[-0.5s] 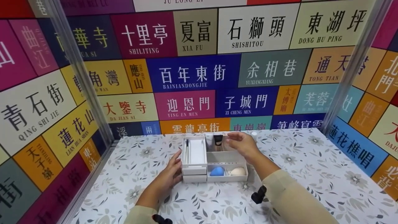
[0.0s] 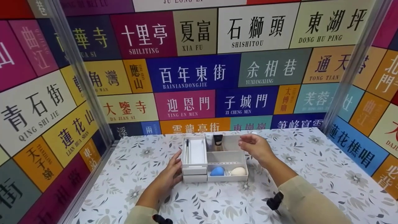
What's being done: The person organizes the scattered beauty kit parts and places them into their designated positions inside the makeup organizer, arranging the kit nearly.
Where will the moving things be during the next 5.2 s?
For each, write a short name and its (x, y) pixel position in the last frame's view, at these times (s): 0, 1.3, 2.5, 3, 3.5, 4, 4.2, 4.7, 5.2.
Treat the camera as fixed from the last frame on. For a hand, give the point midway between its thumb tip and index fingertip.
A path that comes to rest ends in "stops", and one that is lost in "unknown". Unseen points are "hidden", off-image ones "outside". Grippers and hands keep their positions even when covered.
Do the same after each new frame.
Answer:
beige foundation bottle with white cap: (253, 140) (253, 140) (252, 143) (253, 140) (250, 136) (239, 135) (237, 136) (235, 138) (234, 140)
right hand: (244, 137) (267, 139) (256, 136) (257, 133) (254, 128) (243, 127) (241, 129) (239, 130) (238, 132)

